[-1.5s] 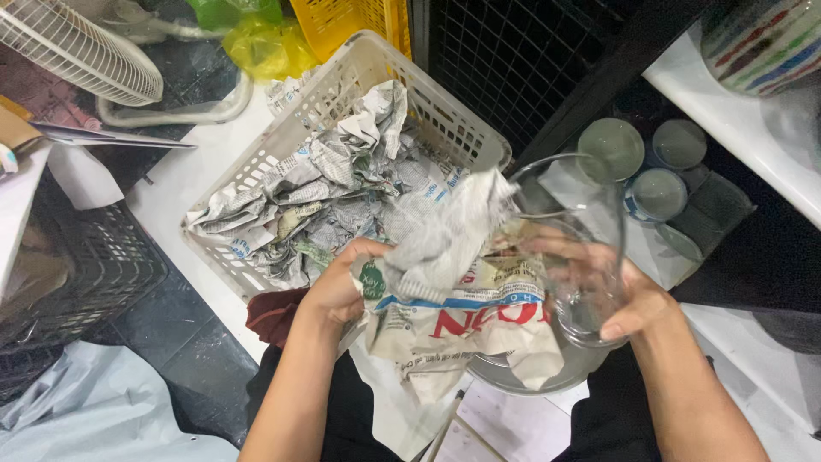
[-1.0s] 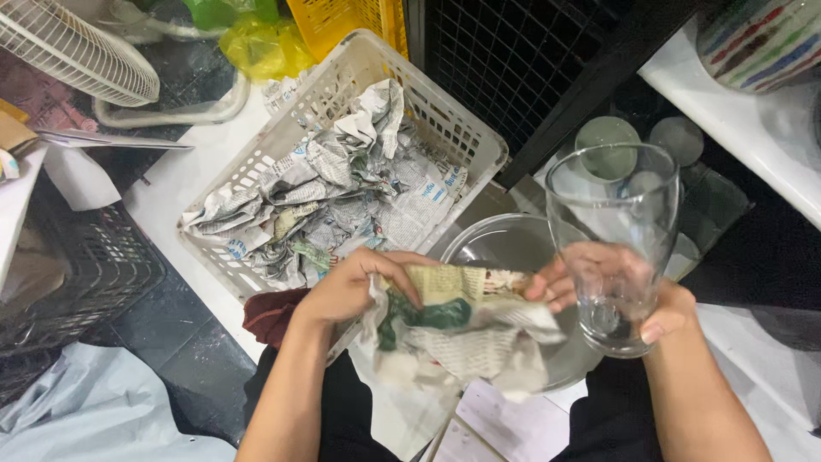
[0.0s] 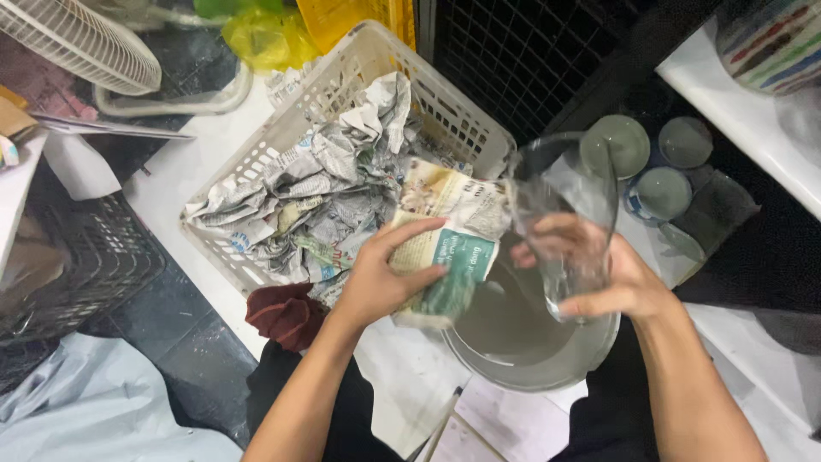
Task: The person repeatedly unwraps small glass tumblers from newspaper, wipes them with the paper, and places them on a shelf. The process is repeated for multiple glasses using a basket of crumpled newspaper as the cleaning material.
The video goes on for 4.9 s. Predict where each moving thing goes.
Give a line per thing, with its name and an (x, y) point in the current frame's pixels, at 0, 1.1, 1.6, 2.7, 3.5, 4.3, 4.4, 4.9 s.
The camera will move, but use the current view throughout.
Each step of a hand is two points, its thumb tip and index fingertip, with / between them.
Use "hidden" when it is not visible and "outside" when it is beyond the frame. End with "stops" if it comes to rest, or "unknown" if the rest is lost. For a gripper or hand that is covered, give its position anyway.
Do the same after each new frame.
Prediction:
tall clear glass: (567, 228) (520, 247) (517, 245) (511, 263) (417, 172) (498, 198) (518, 205) (804, 385)
newspaper sheet with green patch and red headline: (446, 241) (464, 254) (455, 259) (454, 258) (362, 138) (433, 194) (435, 192) hidden
left hand: (445, 274)/(443, 222) (462, 307)/(446, 209) (455, 283)/(442, 251) (451, 261)/(424, 244) (334, 180)/(351, 157) (437, 198)/(437, 180) (434, 188)/(434, 175) outside/(762, 356)
right hand: (569, 314)/(536, 230) (538, 326)/(502, 251) (531, 324)/(499, 250) (524, 345)/(482, 263) (403, 229)/(409, 158) (466, 252)/(491, 186) (478, 260)/(504, 192) (696, 417)/(802, 362)

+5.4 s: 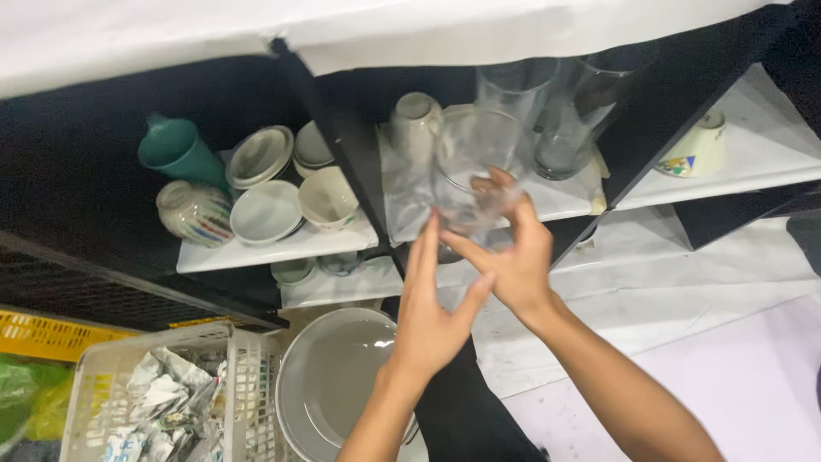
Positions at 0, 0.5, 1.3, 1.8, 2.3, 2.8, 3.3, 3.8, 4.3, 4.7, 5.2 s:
tall clear glass: (476, 173) (410, 143) (393, 165) hidden hidden hidden hidden hidden hidden hidden hidden
newspaper sheet with green patch and red headline: hidden hidden hidden (246, 424) (246, 424) (254, 423) (245, 415) (232, 417) (202, 426) stops
left hand: (489, 280)/(427, 213) (457, 216)/(388, 176) (352, 336)/(318, 298) outside outside outside outside outside outside outside outside
right hand: (446, 239)/(490, 172) (400, 197)/(444, 139) (402, 249)/(416, 243) (252, 446)/(244, 434) outside (260, 428)/(269, 397) (246, 398)/(244, 384) (238, 387)/(235, 373) outside outside outside

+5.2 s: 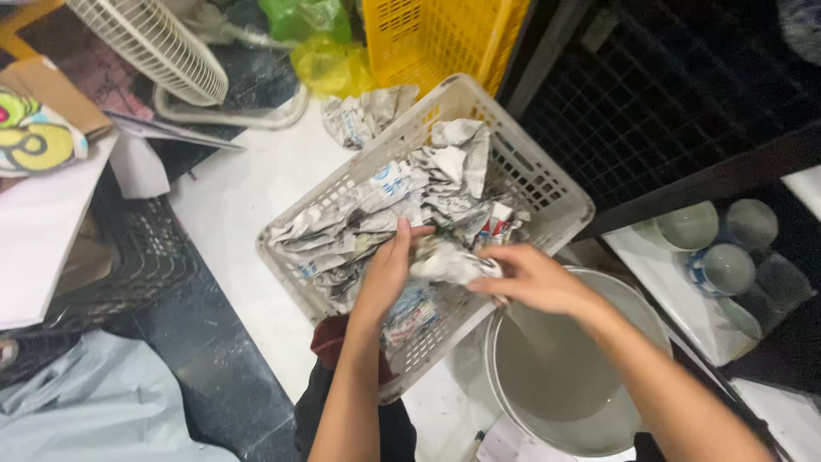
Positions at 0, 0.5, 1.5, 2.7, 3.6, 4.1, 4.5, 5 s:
small crumpled newspaper wrapper: (452, 263) (512, 274) (496, 272) (520, 290) (513, 307) (505, 278) stops
left hand: (403, 222)/(434, 233) (516, 289)/(520, 249) (510, 274)/(493, 250) (521, 315)/(518, 272) (496, 329)/(511, 293) (511, 297)/(510, 266) (501, 276)/(502, 256) (475, 259)/(494, 254)
right hand: (477, 288)/(471, 269) (524, 299)/(516, 312) (511, 310)/(529, 281) (549, 291)/(548, 274) (559, 309)/(555, 298) (531, 306)/(534, 280) (531, 281)/(514, 294) (527, 295)/(526, 282)

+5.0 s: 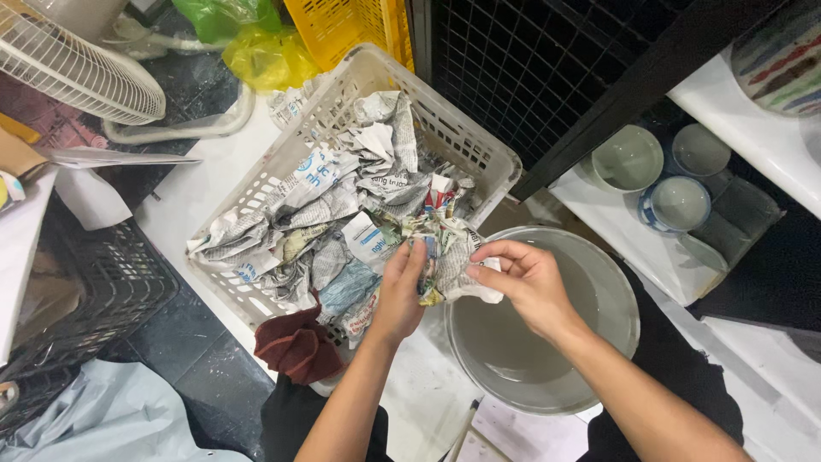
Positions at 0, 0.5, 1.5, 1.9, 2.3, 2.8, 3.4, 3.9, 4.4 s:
small crumpled newspaper wrapper: (450, 259) (453, 259) (445, 254) (466, 277) (470, 283) (476, 280) (481, 276) stops
left hand: (417, 244)/(439, 235) (447, 261)/(443, 245) (453, 260)/(442, 246) (486, 284)/(475, 266) (471, 277)/(469, 264) (449, 264)/(461, 259) (453, 261)/(454, 243) (427, 250)/(447, 260) (433, 250)/(440, 258)
right hand: (475, 273)/(473, 260) (488, 246)/(488, 224) (479, 278)/(473, 273) (488, 244)/(482, 246) (490, 240)/(487, 263) (502, 235)/(494, 260) (515, 230)/(504, 250) (526, 223)/(511, 240) (522, 214)/(516, 226)

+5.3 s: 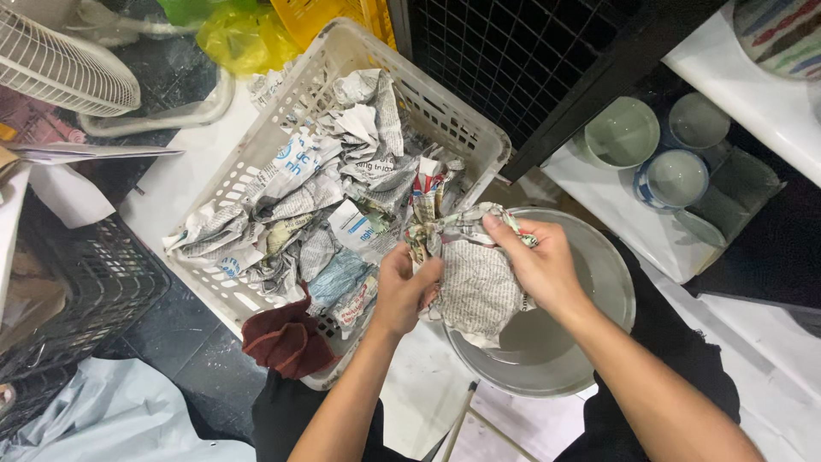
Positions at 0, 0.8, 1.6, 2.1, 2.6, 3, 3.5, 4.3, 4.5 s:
small crumpled newspaper wrapper: (472, 269) (471, 265) (481, 255) (466, 249) (468, 233) (462, 236) (444, 245) (478, 273) (481, 273)
small clear shot glass: hidden hidden (429, 257) (426, 260) (422, 263) (419, 266) (419, 265) (418, 263) (413, 261)
left hand: (438, 258)/(436, 242) (404, 237)/(435, 230) (411, 232)/(437, 232) (437, 246)/(442, 244) (436, 244)/(446, 256) (410, 230)/(431, 240) (441, 261)/(443, 245) (439, 263)/(444, 236) (428, 255)/(438, 230)
right hand: (489, 223)/(480, 240) (511, 205)/(501, 230) (536, 193)/(541, 225) (500, 231)/(522, 209) (444, 304)/(449, 282) (447, 323)/(443, 313) (501, 240)/(527, 168) (503, 279)/(486, 245) (515, 280)/(492, 240)

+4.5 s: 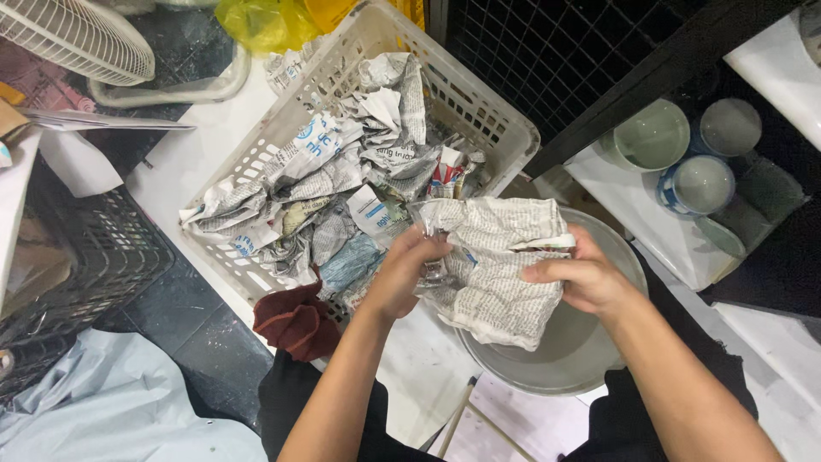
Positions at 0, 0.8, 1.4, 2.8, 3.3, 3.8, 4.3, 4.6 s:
small crumpled newspaper wrapper: (498, 267) (497, 218) (473, 231) (472, 267) (466, 257) (459, 220) (445, 129) (443, 130)
small clear shot glass: (428, 252) (421, 238) (414, 239) (407, 234) (404, 231) (395, 227) (423, 228) (443, 212)
left hand: (445, 247)/(456, 222) (465, 244)/(440, 247) (461, 254)/(430, 253) (438, 262)/(420, 243) (455, 256)/(416, 247) (435, 233)/(410, 231) (433, 231)/(436, 199) (452, 242)/(453, 208)
right hand: (533, 276)/(511, 235) (514, 224)/(537, 189) (506, 256)/(505, 201) (495, 258)/(489, 262) (508, 276)/(479, 265) (482, 223)/(478, 213) (447, 174)/(433, 156) (464, 179)/(462, 175)

